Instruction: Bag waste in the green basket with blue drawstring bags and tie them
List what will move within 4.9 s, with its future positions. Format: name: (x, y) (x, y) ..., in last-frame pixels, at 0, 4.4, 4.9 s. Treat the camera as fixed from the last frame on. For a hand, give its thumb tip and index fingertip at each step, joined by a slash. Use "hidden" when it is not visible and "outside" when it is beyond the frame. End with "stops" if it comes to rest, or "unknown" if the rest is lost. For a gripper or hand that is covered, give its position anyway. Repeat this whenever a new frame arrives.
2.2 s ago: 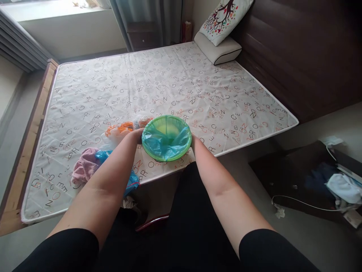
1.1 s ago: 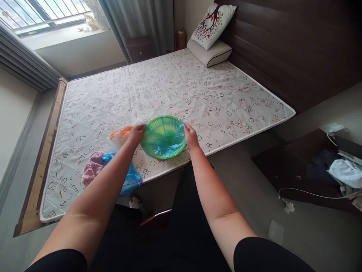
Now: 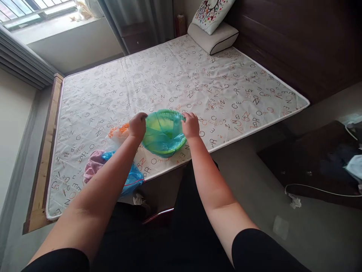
green plastic basket: (164, 134) (156, 144) (153, 146)
blue drawstring bag: (165, 135) (159, 147) (159, 146)
right hand: (184, 119)/(180, 115) (171, 131)/(174, 132) (168, 132)/(171, 134)

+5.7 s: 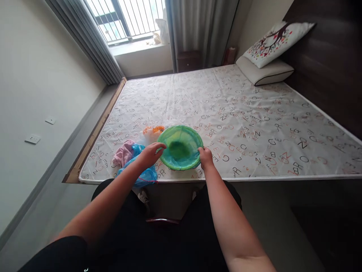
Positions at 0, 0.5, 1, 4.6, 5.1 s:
green plastic basket: (180, 148) (165, 159) (152, 163) (161, 147) (161, 147)
blue drawstring bag: (180, 150) (168, 159) (156, 162) (154, 158) (154, 158)
crumpled orange and white plastic waste: (176, 129) (176, 129) (176, 129) (142, 155) (152, 156)
left hand: (163, 151)/(167, 150) (150, 164)/(154, 162) (141, 164)/(140, 158) unknown
right hand: (198, 149)/(199, 151) (182, 165)/(183, 163) (166, 167)/(168, 166) (131, 161)/(137, 152) unknown

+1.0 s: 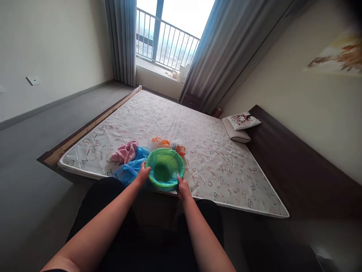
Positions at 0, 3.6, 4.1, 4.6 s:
green plastic basket: (165, 168) (181, 155) stops
blue drawstring bag: (165, 169) (182, 163) stops
crumpled orange and white plastic waste: (179, 150) (168, 157) (177, 161) (169, 152)
right hand: (178, 175)/(176, 175) (161, 160)/(168, 155) unknown

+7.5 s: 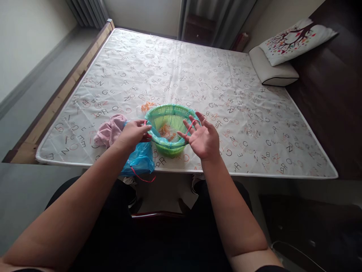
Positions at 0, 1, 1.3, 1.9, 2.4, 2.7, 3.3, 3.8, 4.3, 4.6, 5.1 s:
blue drawstring bag: (170, 128) (174, 137) (175, 137) (172, 137) (174, 125) (179, 124) (178, 124) (176, 127) (175, 134) (181, 134) (177, 136)
left hand: (153, 127)/(150, 123) (146, 117)/(145, 106) (145, 112)/(147, 105) (146, 112)/(144, 119) (135, 101)/(132, 108) (142, 109)/(142, 105) (120, 97)/(130, 93) (151, 104)/(149, 95) (179, 124)/(179, 129) (180, 125)/(177, 127) (180, 123)/(179, 131)
right hand: (197, 121)/(193, 112) (210, 122)/(208, 122) (208, 120)/(205, 115) (210, 116)/(205, 115) (219, 113)/(221, 111) (226, 111)/(228, 108) (234, 116)/(236, 117) (211, 114)/(213, 110) (175, 130)/(171, 127) (191, 124)/(186, 113) (181, 127)/(180, 121)

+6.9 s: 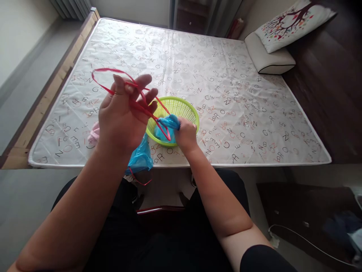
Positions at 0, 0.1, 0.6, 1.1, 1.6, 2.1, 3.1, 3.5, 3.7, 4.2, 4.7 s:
blue drawstring bag: (167, 128) (168, 129) (164, 132) (174, 127) (169, 128) (171, 139) (168, 141) (176, 134) (176, 133) (173, 141) (175, 135)
left hand: (122, 76)/(141, 93) (127, 77)/(140, 96) (151, 88)/(157, 102) (134, 89)/(141, 95) (125, 83)/(133, 83) (166, 105)/(162, 130) (171, 112)/(164, 132) (170, 119)/(174, 120) (173, 125)/(175, 130) (180, 122)/(176, 131) (180, 125)/(180, 133)
right hand: (174, 125)/(171, 126) (178, 128)/(176, 122) (163, 119)/(166, 121) (212, 99)/(204, 91) (222, 94)/(209, 98) (166, 122)/(171, 117) (170, 125)/(170, 122) (185, 115)/(186, 111) (184, 112)/(182, 105) (172, 127)/(161, 115) (177, 128)/(178, 126)

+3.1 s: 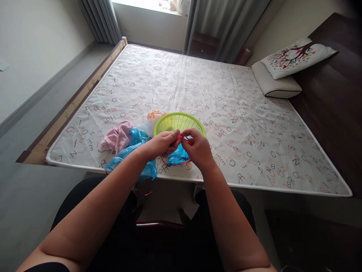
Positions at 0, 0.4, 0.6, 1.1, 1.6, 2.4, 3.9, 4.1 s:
blue drawstring bag: (178, 153) (185, 147) (185, 147) (182, 154) (184, 149) (184, 147) (180, 149) (180, 149)
left hand: (183, 128)/(174, 145) (182, 134)/(185, 135) (184, 139)/(184, 144) (190, 137)/(185, 145) (190, 140)/(189, 147) (189, 138)/(181, 139) (183, 135)/(181, 137) (181, 135)/(184, 135)
right hand: (180, 139)/(180, 137) (195, 131)/(196, 128) (194, 129)/(193, 122) (182, 141)/(174, 130) (187, 142)/(187, 141) (192, 130)/(194, 132) (183, 135)/(177, 137) (190, 128)/(184, 130)

